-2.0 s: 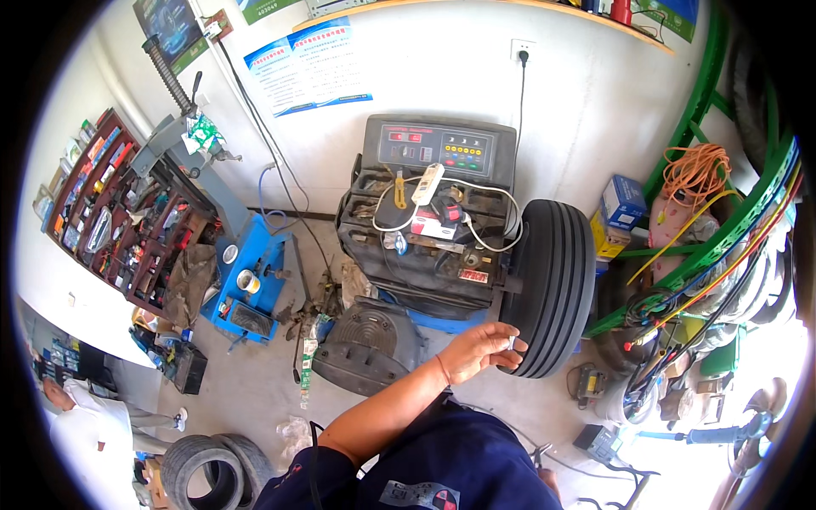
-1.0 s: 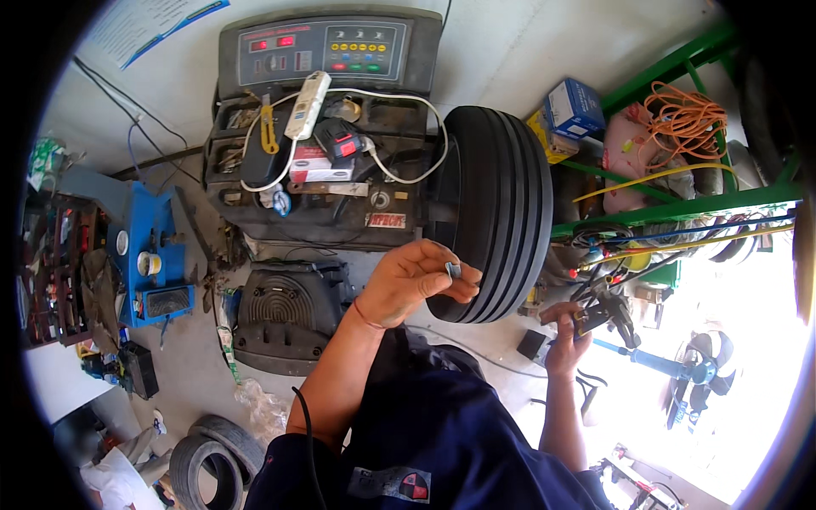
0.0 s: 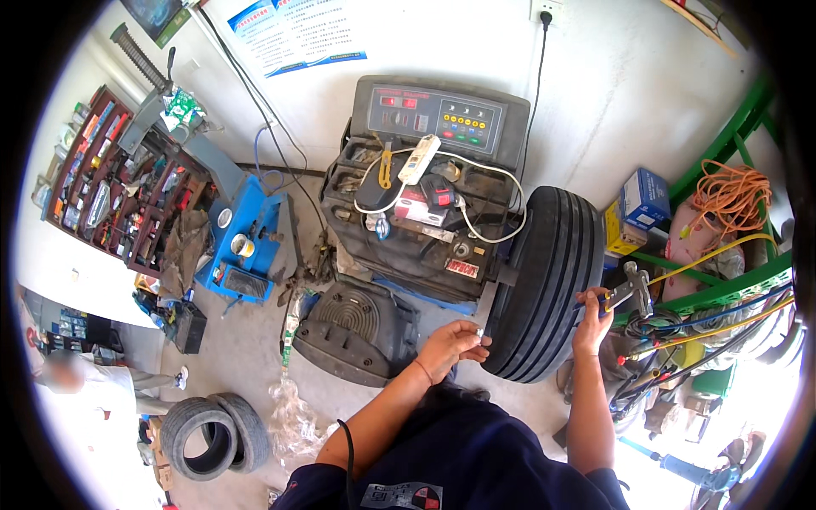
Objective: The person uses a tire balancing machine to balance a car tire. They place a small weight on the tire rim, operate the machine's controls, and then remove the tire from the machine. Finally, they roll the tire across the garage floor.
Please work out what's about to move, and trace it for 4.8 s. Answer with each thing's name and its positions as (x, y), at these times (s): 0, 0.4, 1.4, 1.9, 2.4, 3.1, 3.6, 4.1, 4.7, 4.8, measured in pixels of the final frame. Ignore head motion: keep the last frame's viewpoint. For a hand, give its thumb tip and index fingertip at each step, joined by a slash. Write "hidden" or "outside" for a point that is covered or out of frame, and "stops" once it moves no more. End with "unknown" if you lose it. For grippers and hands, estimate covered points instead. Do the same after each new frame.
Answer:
small metal wheel weight: (481, 333) (476, 328) (475, 330) (476, 330) (476, 328) (477, 337) (480, 346) (489, 357) (496, 333) (501, 327)
blue-handled wheel weight hammer pliers: (621, 293) (617, 284) (615, 271) (614, 269) (610, 268) (608, 236) (604, 217) (604, 239) (589, 188) (575, 180)
left hand: (476, 338)/(480, 333) (472, 332)/(477, 328) (469, 333)/(477, 328) (470, 332)/(477, 327) (470, 330)/(476, 325) (473, 341)/(480, 336) (475, 351)/(483, 346) (484, 359)/(491, 354) (494, 334)/(499, 332) (498, 330)/(503, 328)
right hand: (590, 293)/(590, 296) (590, 285)/(589, 286) (588, 277)/(587, 278) (588, 275)/(586, 275) (585, 273)/(584, 273) (592, 242)/(589, 248) (589, 226)/(587, 235) (586, 248)/(583, 263) (579, 199)/(583, 210) (574, 192)/(580, 200)

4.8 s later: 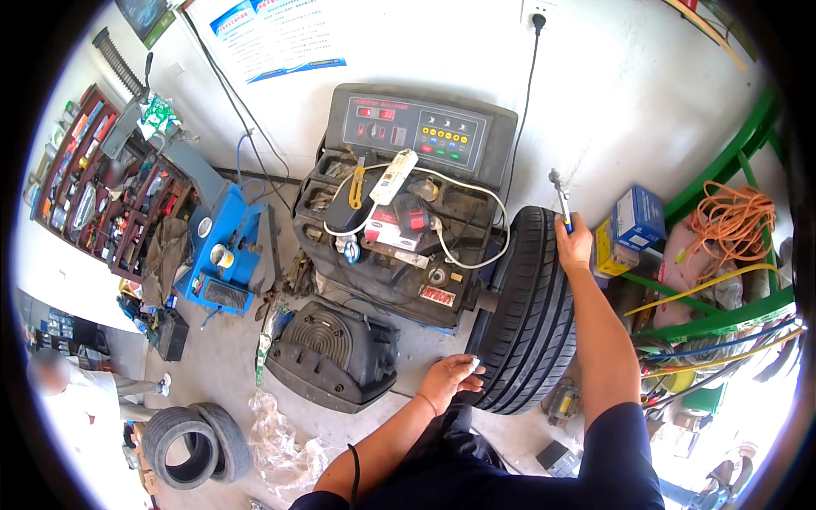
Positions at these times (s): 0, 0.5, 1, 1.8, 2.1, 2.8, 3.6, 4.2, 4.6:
black car tire on its rim: (524, 310) (525, 306) (529, 306) (540, 306) (528, 300) (524, 291) (524, 285) stops
small metal wheel weight: (474, 362) (501, 324) (508, 279) (509, 288) (473, 293) (503, 295) (509, 294) stops
blue-handled wheel weight hammer pliers: (564, 204) (612, 245) (613, 269) (613, 286) (613, 285) (623, 284) (618, 284) (615, 285) (606, 273)
left hand: (471, 365)/(477, 362) (500, 329)/(503, 322) (509, 285)/(508, 277) (507, 292)/(508, 284) (476, 296)/(476, 291) (499, 296)/(503, 298) (508, 296)/(510, 300) (504, 289)/(509, 296) (506, 300)/(511, 300)
right hand: (562, 217)/(568, 226) (588, 255)/(583, 267) (589, 279)/(581, 291) (588, 294)/(579, 305) (591, 295)/(579, 304) (597, 299)/(589, 305) (594, 302)/(588, 309) (591, 301)/(586, 306) (579, 296)/(577, 298)

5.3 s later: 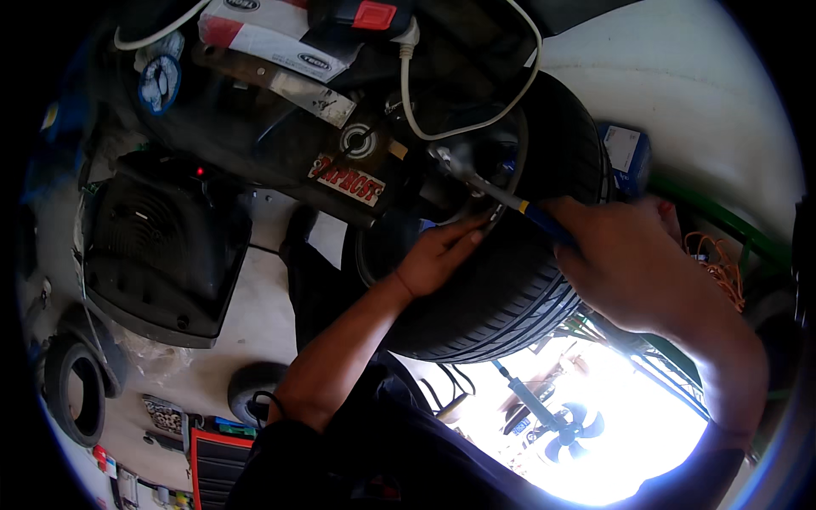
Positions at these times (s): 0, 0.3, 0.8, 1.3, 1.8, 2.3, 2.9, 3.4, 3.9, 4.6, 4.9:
black car tire on its rim: (497, 242) (488, 248) (481, 249) (465, 248) (476, 248) (468, 251) stops
blue-handled wheel weight hammer pliers: (497, 194) (493, 170) (492, 172) (487, 193) (506, 198) (492, 200) (491, 187) (503, 184) (515, 215) (516, 216) (508, 215)
left hand: (479, 238)/(487, 218) (481, 237)/(490, 216) (485, 240)/(493, 220) (481, 239)/(489, 220) (487, 240)/(498, 222) (484, 242)/(495, 217) (481, 242)/(490, 220) (486, 247)/(492, 234) stops
right hand: (573, 259)/(571, 237) (572, 242)/(572, 214) (577, 243)/(569, 213) (572, 242)/(559, 209) (579, 255)/(567, 221) (574, 251)/(560, 218) (576, 254)/(561, 214) (583, 267)/(572, 224) (583, 269)/(578, 235) stops

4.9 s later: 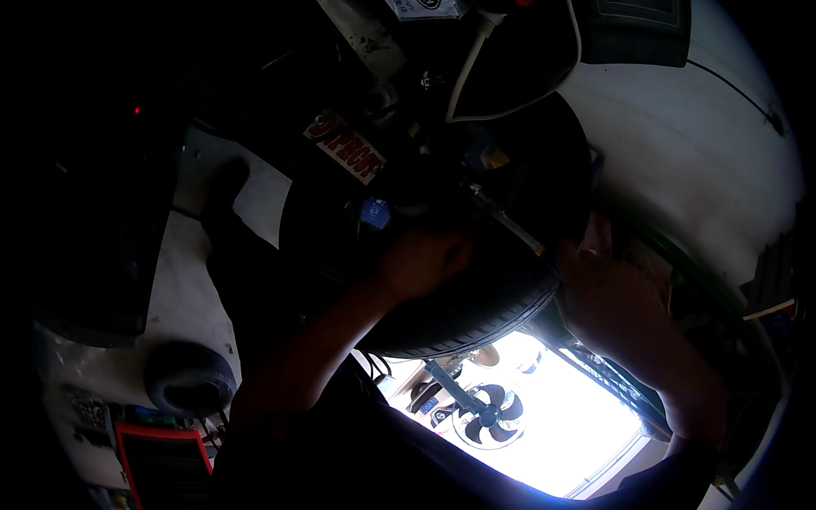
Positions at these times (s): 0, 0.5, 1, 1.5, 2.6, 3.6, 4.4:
blue-handled wheel weight hammer pliers: (514, 227) (542, 201) (505, 217) (512, 227) (531, 194) (515, 216) (611, 244)
left hand: (467, 255)/(472, 240) (474, 257)/(484, 238) (462, 253)/(470, 231) (466, 254)/(475, 235) (483, 221)/(469, 212) (471, 228)/(477, 224) (477, 233)/(480, 217)
right hand: (578, 284)/(573, 260) (590, 281)/(590, 249) (584, 283)/(576, 240) (573, 282)/(571, 255) (594, 263)/(586, 226) (586, 275)/(577, 250) (606, 312)/(610, 282)

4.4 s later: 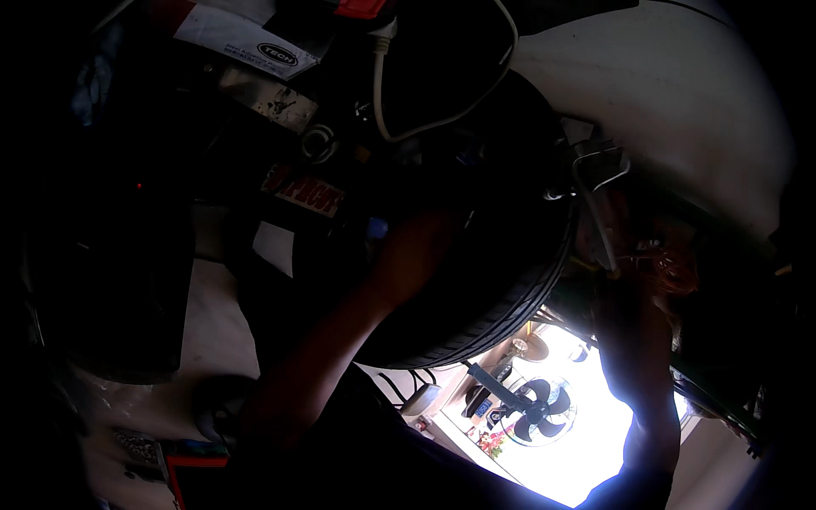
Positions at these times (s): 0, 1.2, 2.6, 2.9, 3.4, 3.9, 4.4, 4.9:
black car tire on its rim: (459, 240) (456, 247) (432, 217) stops
blue-handled wheel weight hammer pliers: (597, 223) (498, 224) (378, 416) (342, 434) (354, 440) (345, 426) (308, 433) outside
left hand: (460, 235)/(465, 218) (457, 262)/(472, 233) (427, 118)/(421, 106) outside outside (183, 290)/(175, 285) (164, 350)/(162, 342) (332, 462)/(321, 448)
right hand: (602, 302)/(603, 266) (575, 292)/(555, 247) (369, 416)/(363, 416) (318, 432)/(316, 431) (328, 442)/(328, 438) (315, 422)/(314, 421) (293, 421)/(291, 421) (305, 499)/(318, 478)

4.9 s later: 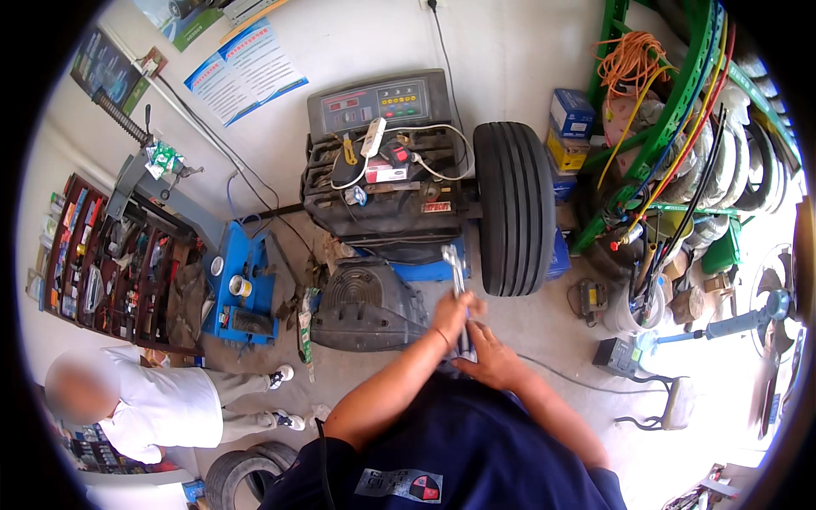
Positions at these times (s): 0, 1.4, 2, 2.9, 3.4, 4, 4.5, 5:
blue-handled wheel weight hammer pliers: (459, 291) (329, 190) (323, 185) stops
left hand: (472, 292)/(473, 301) (356, 212)/(350, 205) (422, 338)/(422, 338) (407, 358)/(406, 359) (410, 358)/(409, 360) (401, 369)/(401, 369) (409, 364)/(408, 364) (414, 265)/(409, 265)
right hand: (467, 356)/(474, 326) (537, 382)/(537, 381) (539, 420)/(534, 416) (536, 397)/(533, 394) (540, 397)/(536, 395) (540, 396)/(538, 394) (540, 397)/(537, 395) (551, 399)/(548, 397)

